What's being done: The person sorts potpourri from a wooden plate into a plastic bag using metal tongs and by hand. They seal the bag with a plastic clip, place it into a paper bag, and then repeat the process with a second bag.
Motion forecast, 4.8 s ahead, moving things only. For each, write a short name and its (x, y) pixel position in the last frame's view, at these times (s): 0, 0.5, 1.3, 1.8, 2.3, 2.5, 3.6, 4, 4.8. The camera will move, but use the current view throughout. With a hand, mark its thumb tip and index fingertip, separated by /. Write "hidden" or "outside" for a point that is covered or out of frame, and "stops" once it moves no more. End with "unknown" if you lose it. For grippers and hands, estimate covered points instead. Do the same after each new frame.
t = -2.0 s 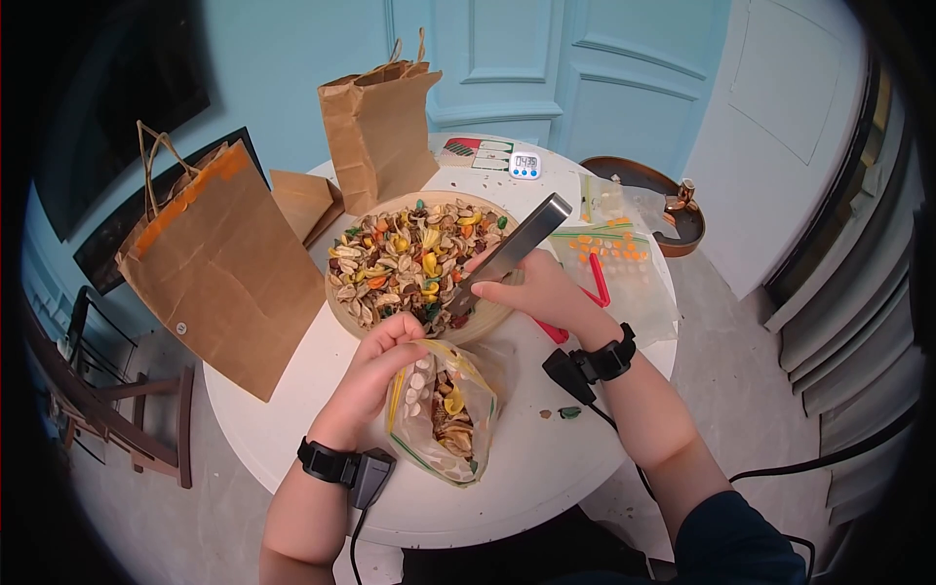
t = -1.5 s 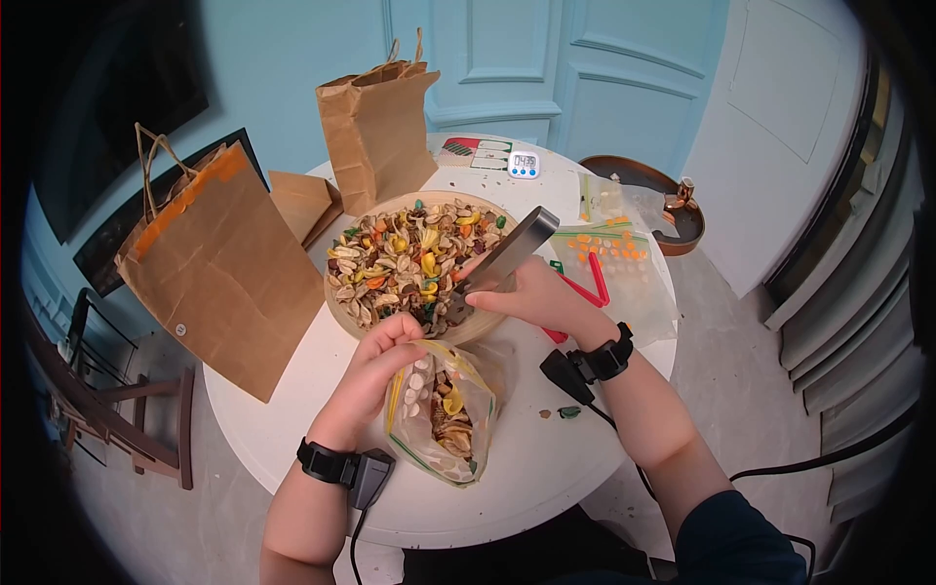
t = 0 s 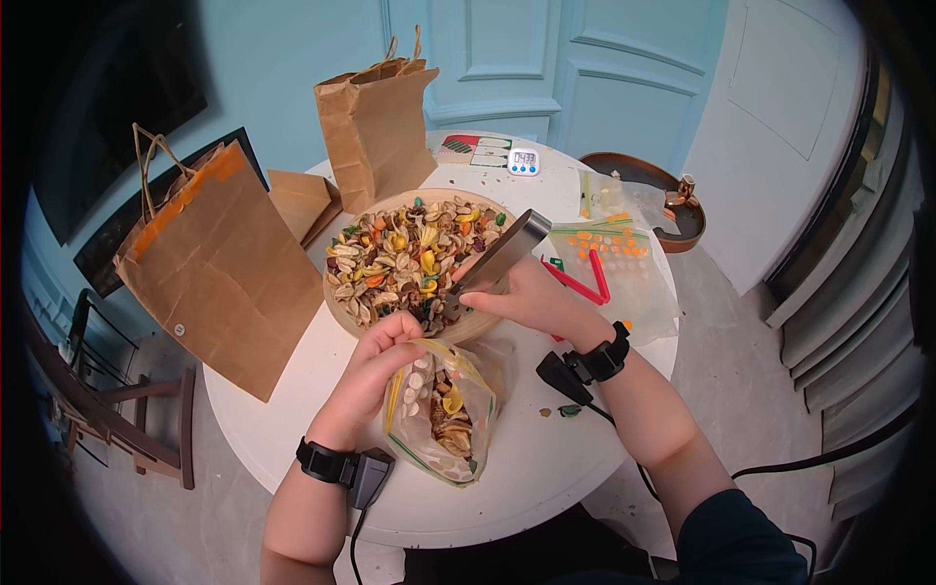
metal tongs: (499, 257) (499, 257) (506, 247) (499, 253) (513, 241) (518, 239) (525, 230) (530, 223) (462, 195)
dark red potpourri piece: hidden hidden hidden hidden (450, 299) (440, 306) (459, 428) stops
right hand: (469, 297)/(464, 280) (471, 298)/(463, 278) (475, 281)/(474, 261) (469, 292)/(464, 274) (480, 273)/(472, 257) (483, 269)/(468, 255) (488, 250)/(485, 234) (487, 246)/(487, 216) (434, 226)/(439, 215)

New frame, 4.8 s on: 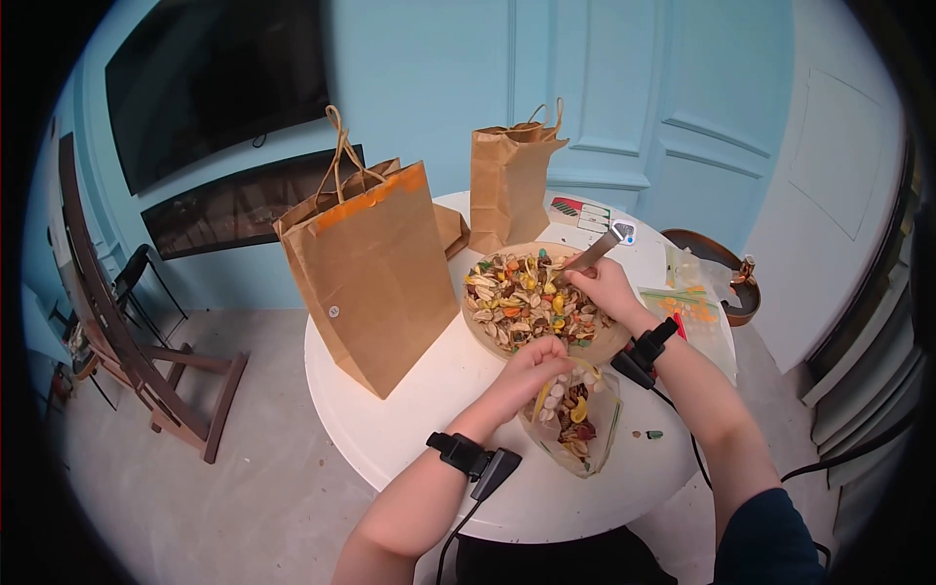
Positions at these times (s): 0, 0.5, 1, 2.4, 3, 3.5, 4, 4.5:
metal tongs: (594, 253) (648, 267) (673, 328) (649, 268) (661, 284) (626, 289) (679, 288) (635, 276)
right hand: (570, 274)/(570, 266) (629, 280)/(615, 274) (649, 362)/(631, 344) (625, 285)/(613, 279) (640, 305)/(633, 291) (605, 311)/(601, 300) (651, 309)/(638, 298) (610, 298)/(604, 280)

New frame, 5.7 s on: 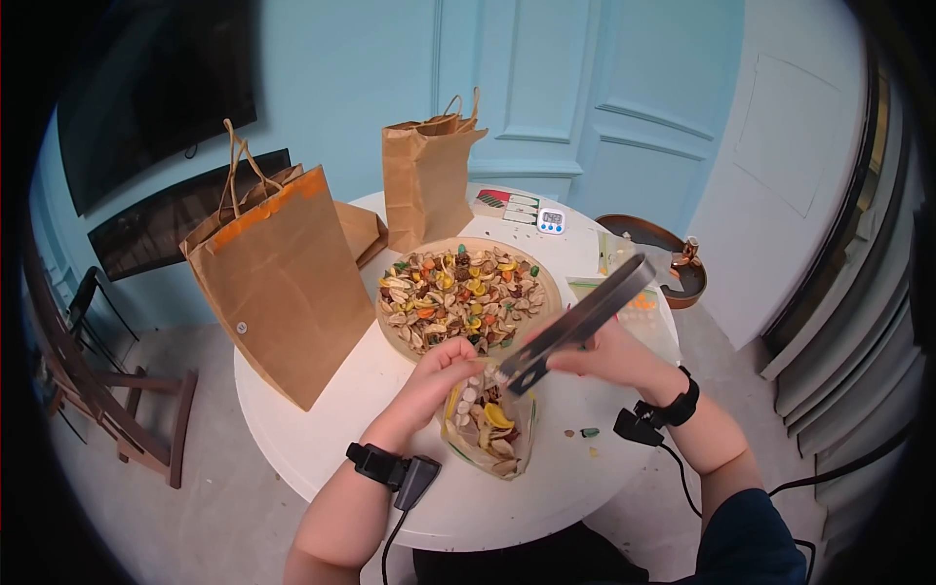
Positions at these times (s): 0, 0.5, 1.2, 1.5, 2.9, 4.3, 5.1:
metal tongs: (576, 325) (544, 284) (571, 331) (567, 274) (531, 284) stops
right hand: (548, 368)/(531, 350) (520, 311)/(517, 300) (541, 372)/(520, 351) (534, 302)/(526, 285) (509, 311)/(503, 304) (508, 303)/(504, 296) (506, 304)/(500, 293)

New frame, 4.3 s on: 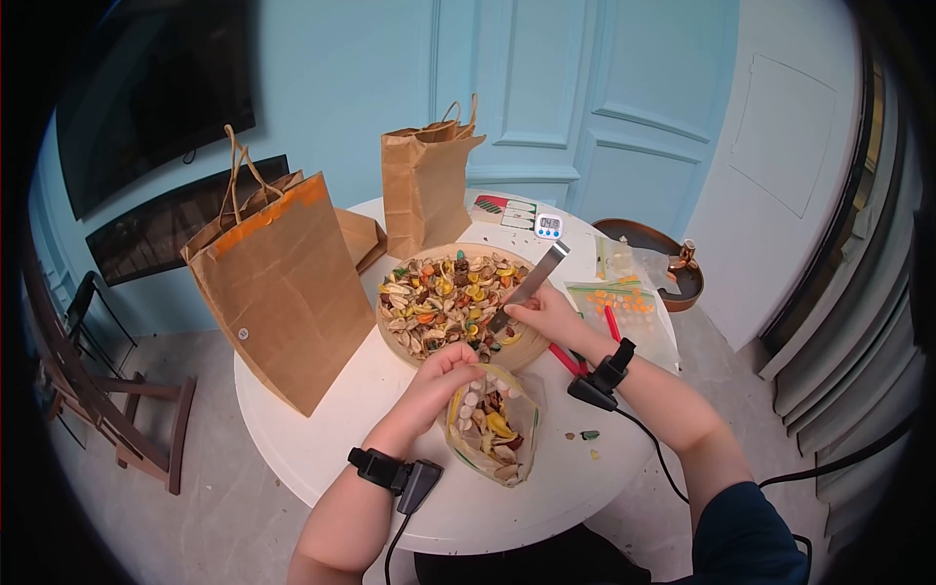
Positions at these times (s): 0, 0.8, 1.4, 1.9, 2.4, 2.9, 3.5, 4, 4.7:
metal tongs: (531, 284) (527, 283) (560, 262) (583, 304) (575, 298) (548, 314) (544, 363) (561, 228) (542, 284)
left hand: (481, 370)/(474, 371) (481, 368)/(474, 371) (480, 370)/(473, 371) (480, 369)/(473, 371) (481, 369)/(475, 371) (482, 361)/(488, 353) (462, 351)/(463, 359) (396, 312)/(433, 325) (407, 316)/(440, 332)
right hand: (508, 308)/(503, 301) (505, 308)/(500, 298) (534, 280)/(522, 274) (550, 339)/(536, 306) (555, 307)/(555, 287) (570, 298)/(545, 286) (540, 351)/(512, 342) (559, 253)/(567, 235) (554, 296)/(553, 283)

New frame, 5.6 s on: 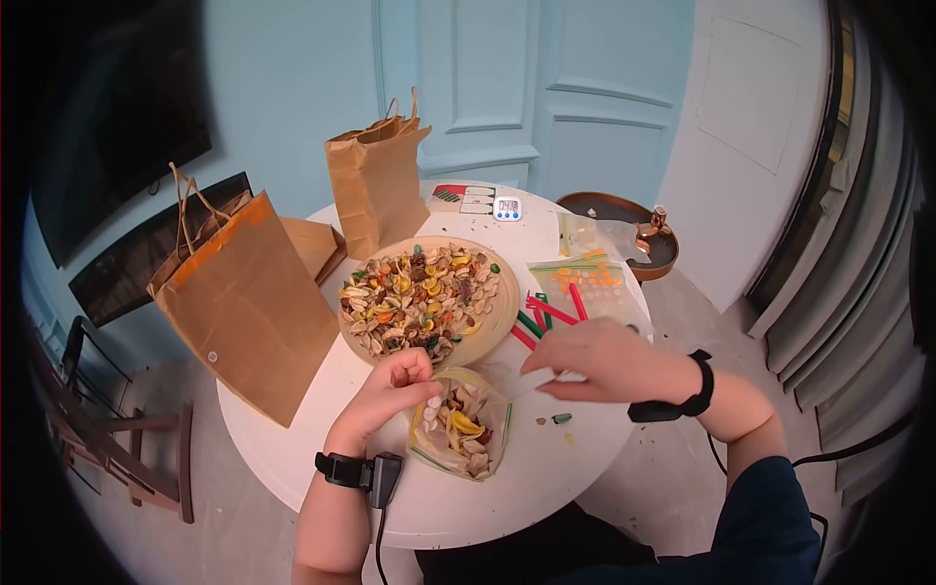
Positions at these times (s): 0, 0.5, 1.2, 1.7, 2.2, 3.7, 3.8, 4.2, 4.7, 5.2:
metal tongs: (535, 379) (512, 285) (485, 290) (512, 357) (490, 290) (495, 401) (492, 404) (490, 311) (478, 312) (473, 314)
right hand: (549, 393)/(534, 370) (515, 300)/(518, 274) (494, 298)/(500, 290) (536, 361)/(528, 343) (501, 308)/(506, 285) (519, 413)/(511, 388) (511, 412)/(504, 381) (502, 323)/(505, 299) (491, 324)/(499, 311) (494, 319)/(498, 309)

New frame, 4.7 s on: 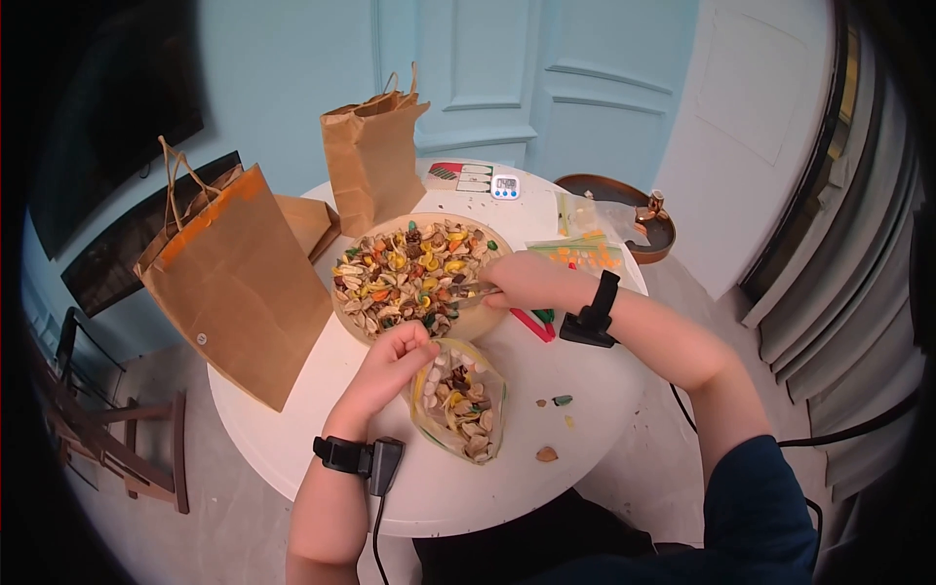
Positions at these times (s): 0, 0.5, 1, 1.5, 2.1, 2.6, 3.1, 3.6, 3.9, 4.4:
metal tongs: (477, 290) (472, 291) (525, 361) (556, 362) (570, 358) stops
green potpourri piece: (562, 399) (562, 399) (562, 399) (562, 399) (562, 399) (524, 413) (478, 428) stops
brown dried petal: (546, 455) (546, 455) (546, 455) (546, 455) (546, 455) (546, 455) (546, 455) (522, 424) (478, 367) hidden
right hand: (490, 302)/(498, 289) (493, 297)/(497, 287) (533, 382)/(512, 346) (567, 381)/(560, 349) (569, 406)/(569, 393) (516, 374)/(522, 364) (557, 441)/(550, 427) (541, 435)/(538, 425) (492, 377)/(490, 367) (580, 419)/(577, 412)

